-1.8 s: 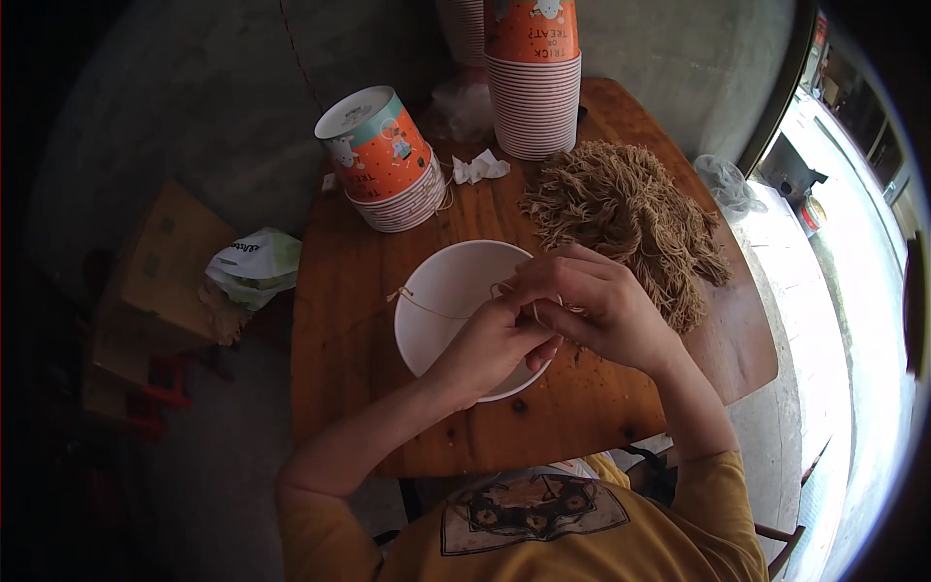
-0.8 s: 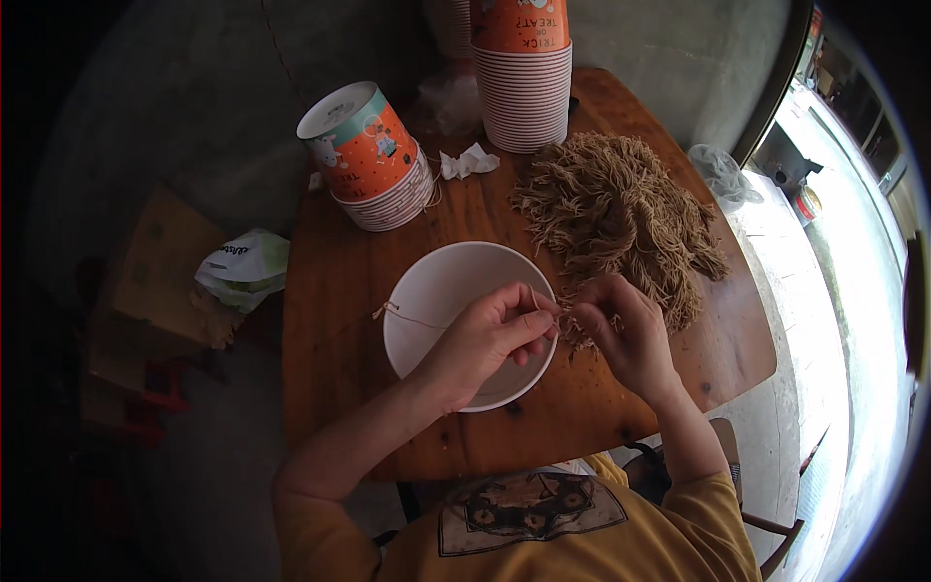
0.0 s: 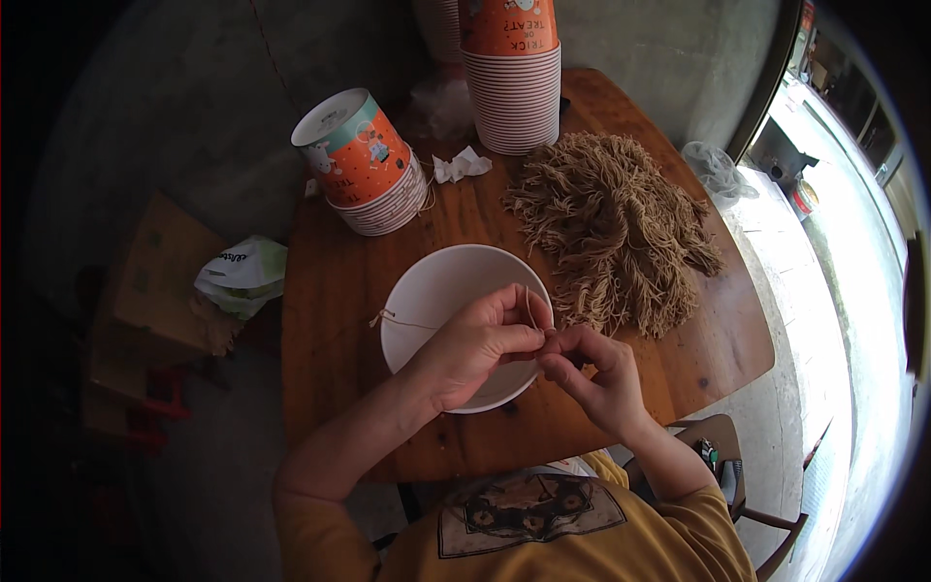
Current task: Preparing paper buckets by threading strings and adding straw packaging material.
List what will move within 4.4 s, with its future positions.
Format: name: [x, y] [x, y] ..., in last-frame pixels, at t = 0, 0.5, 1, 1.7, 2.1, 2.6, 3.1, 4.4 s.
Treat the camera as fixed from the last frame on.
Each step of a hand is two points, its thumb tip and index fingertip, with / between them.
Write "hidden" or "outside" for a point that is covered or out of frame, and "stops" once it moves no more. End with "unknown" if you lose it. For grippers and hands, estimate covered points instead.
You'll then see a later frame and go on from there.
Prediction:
piece of twine: [432, 327] [441, 327] [447, 316] [459, 307] stops
right hand: [547, 357]/[552, 348] [566, 316]/[541, 292] [583, 327]/[583, 314] [558, 340]/[565, 326] [556, 345]/[565, 332] [561, 347]/[567, 336] [563, 348]/[570, 337] [567, 350]/[574, 340]

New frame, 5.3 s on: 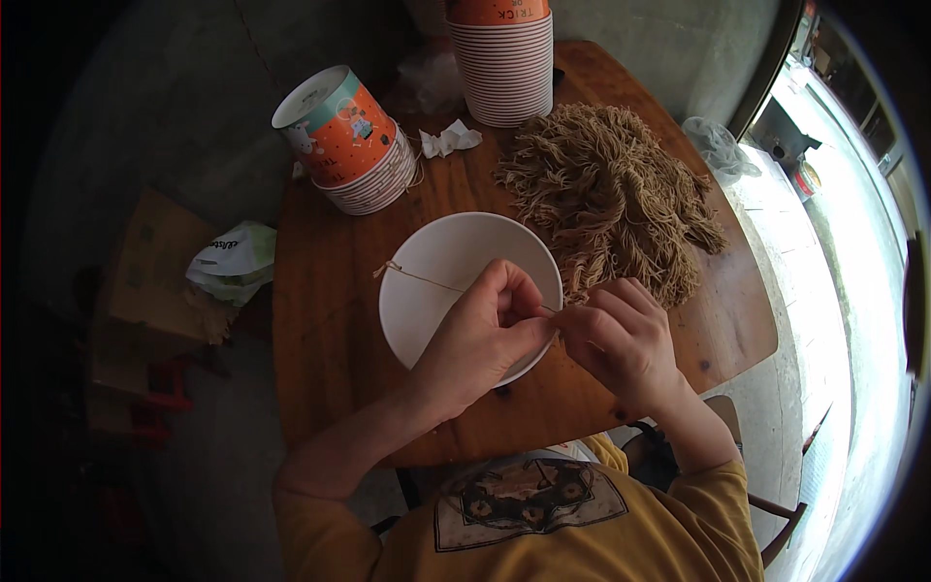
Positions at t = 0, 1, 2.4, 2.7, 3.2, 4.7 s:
piece of twine: [452, 290] [461, 302] [469, 300] [471, 302] [467, 300] [466, 291]
right hand: [571, 332]/[568, 314] [571, 333]/[571, 317] [572, 329]/[563, 308] [572, 323]/[570, 311] [574, 319]/[571, 312] [585, 327]/[591, 318]

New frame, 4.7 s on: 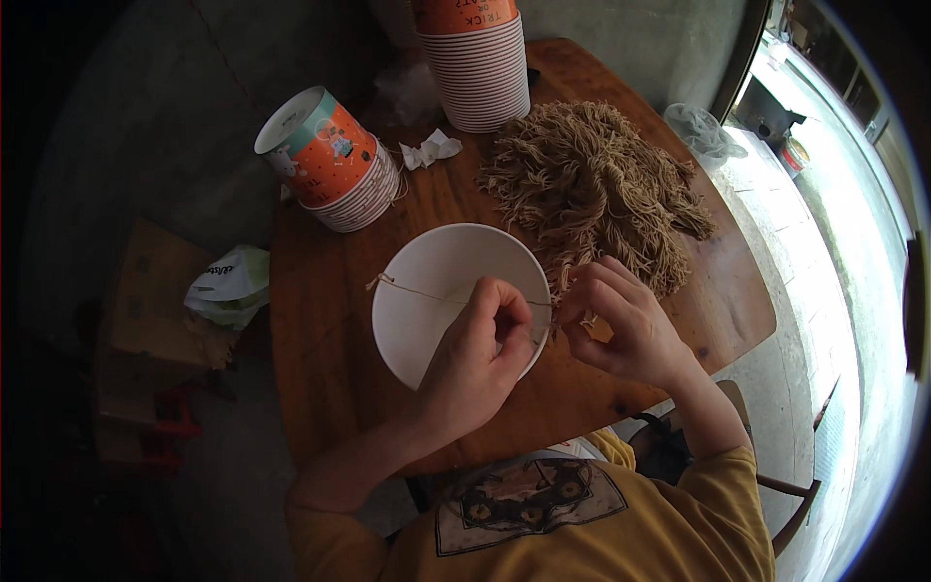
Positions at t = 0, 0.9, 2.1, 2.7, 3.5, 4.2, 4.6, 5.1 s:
orange Halloween paper bucket: hidden [460, 303] [461, 303] [461, 310] [461, 303] [448, 315] [448, 312] [478, 320]
piece of twine: [454, 300] [466, 295] [466, 298] [473, 297] [477, 304] [461, 319] [462, 309] [472, 349]
right hand: [575, 326]/[579, 316] [574, 329]/[574, 319] [570, 334]/[572, 325] [577, 342]/[571, 319] [580, 355]/[571, 349] [550, 395]/[549, 393] [556, 416]/[552, 434] [546, 428]/[543, 439]

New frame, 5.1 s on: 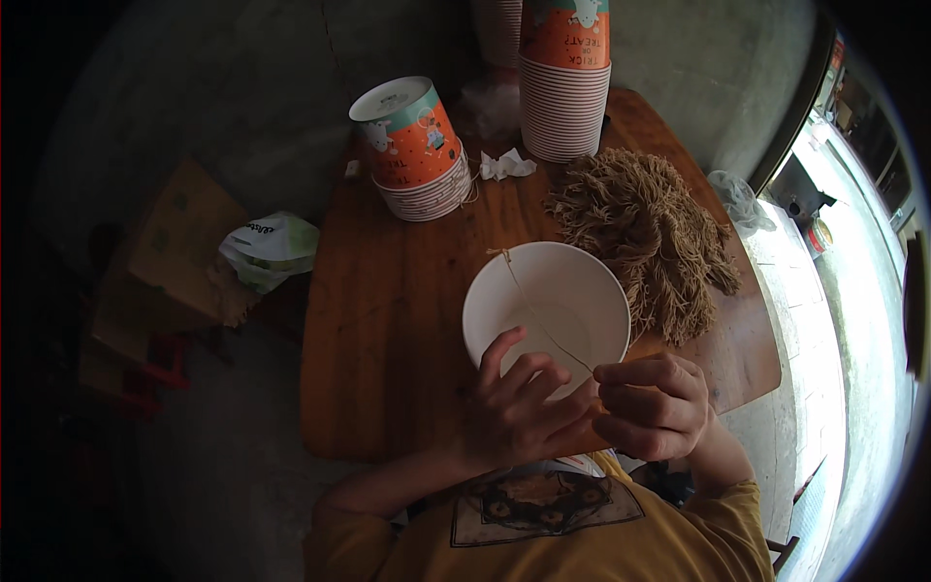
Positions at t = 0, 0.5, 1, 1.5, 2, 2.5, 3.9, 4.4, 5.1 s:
orange Halloween paper bucket: [545, 317] [541, 301] [519, 271] [451, 42] [407, 96] [411, 135] [398, 117] stops
orange Halloween paper bucket: [566, 32] [566, 32] [566, 32] [566, 32] [566, 32] [566, 32] outside [487, 182] [470, 259]
piece of twine: [550, 335] [517, 245] hidden hidden hidden hidden hidden hidden hidden
left hand: [580, 407]/[590, 387] [556, 375]/[555, 352] [414, 201]/[425, 189] [378, 46]/[399, 48] [349, 99]/[365, 106] [364, 152]/[377, 155] [361, 267]/[397, 266] [470, 298]/[435, 248] [473, 324]/[490, 303]
right hand: [598, 417]/[602, 420] [628, 356]/[641, 352] [616, 196]/[606, 182] [508, 44]/[513, 26] [450, 76]/[449, 76] [431, 118]/[450, 110] outside [602, 179]/[562, 164] [668, 274]/[661, 265]

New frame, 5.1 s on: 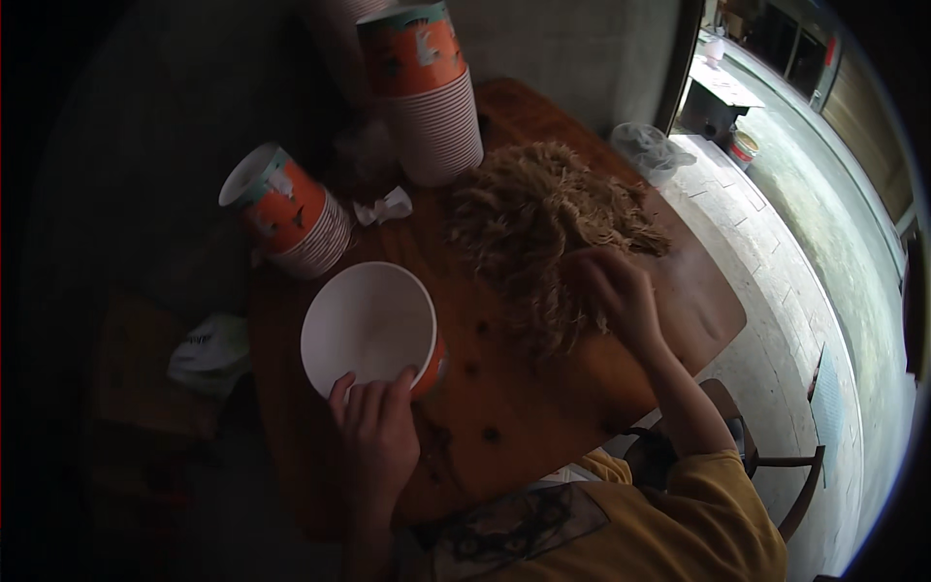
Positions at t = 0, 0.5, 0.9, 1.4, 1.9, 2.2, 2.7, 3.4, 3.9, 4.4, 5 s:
orange Halloween paper bucket: [372, 332] [372, 340] [370, 336] [369, 338] [359, 339] [362, 343] [362, 376] [369, 375] [370, 376] [382, 386] [385, 395]
piece of twine: hidden hidden hidden [503, 439] [497, 424] [487, 410] [438, 411] [422, 373] [424, 378] [451, 391] [476, 383]
left hand: [396, 395]/[404, 371] [407, 407]/[391, 370] [401, 404]/[385, 370] [395, 400]/[394, 377] [353, 370]/[351, 334] [322, 381]/[330, 332] [321, 426]/[321, 380] [397, 411]/[393, 357] [411, 422]/[404, 363] [431, 394]/[432, 388] [410, 365]/[414, 367]
right hand: [579, 270]/[570, 263] [573, 286]/[575, 277] [592, 356]/[581, 344] outside [479, 352]/[484, 350] [454, 357]/[455, 354] [447, 409]/[449, 405] [430, 380]/[443, 370] [433, 385]/[446, 375] [459, 394]/[468, 386] [513, 388]/[502, 354]

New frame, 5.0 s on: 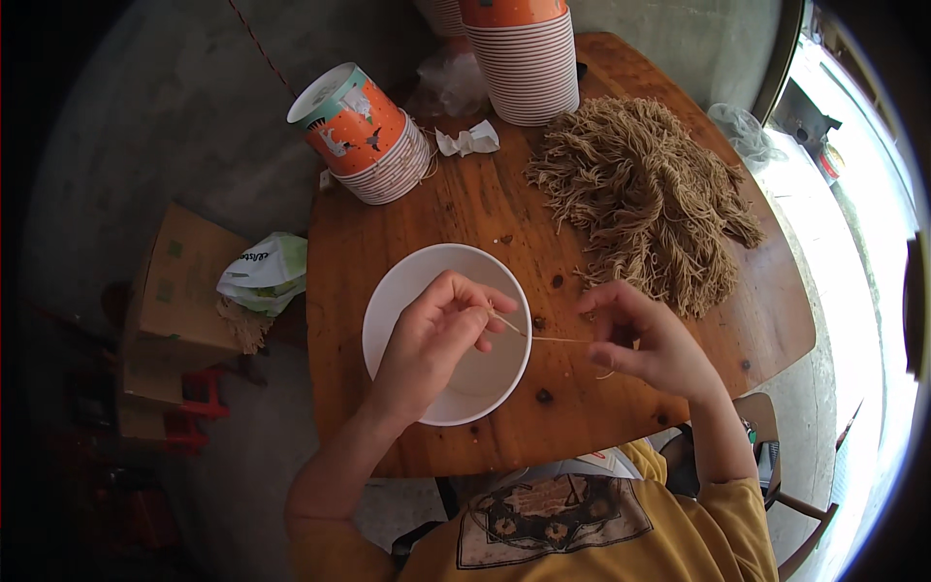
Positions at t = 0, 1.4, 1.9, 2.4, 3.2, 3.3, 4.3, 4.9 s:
orange Halloween paper bucket: [447, 333] [446, 319] [444, 320] [450, 321] [453, 316] stops
piece of twine: [550, 339] [543, 306] [534, 308] [538, 311] [552, 303] [553, 304] [551, 304] [557, 320]
left hand: [484, 305]/[487, 309] [536, 301]/[544, 304] [520, 309]/[526, 302] [517, 300]/[523, 300] [546, 303]/[552, 302] [547, 303]/[553, 302] [537, 324]/[549, 298] [541, 321]/[544, 304]
right hand: [587, 353]/[583, 313] [547, 330]/[553, 305] [538, 322]/[547, 313] [571, 300]/[567, 291] [561, 321]/[564, 309] [560, 320]/[564, 310] [547, 358]/[545, 341] [589, 307]/[575, 278]

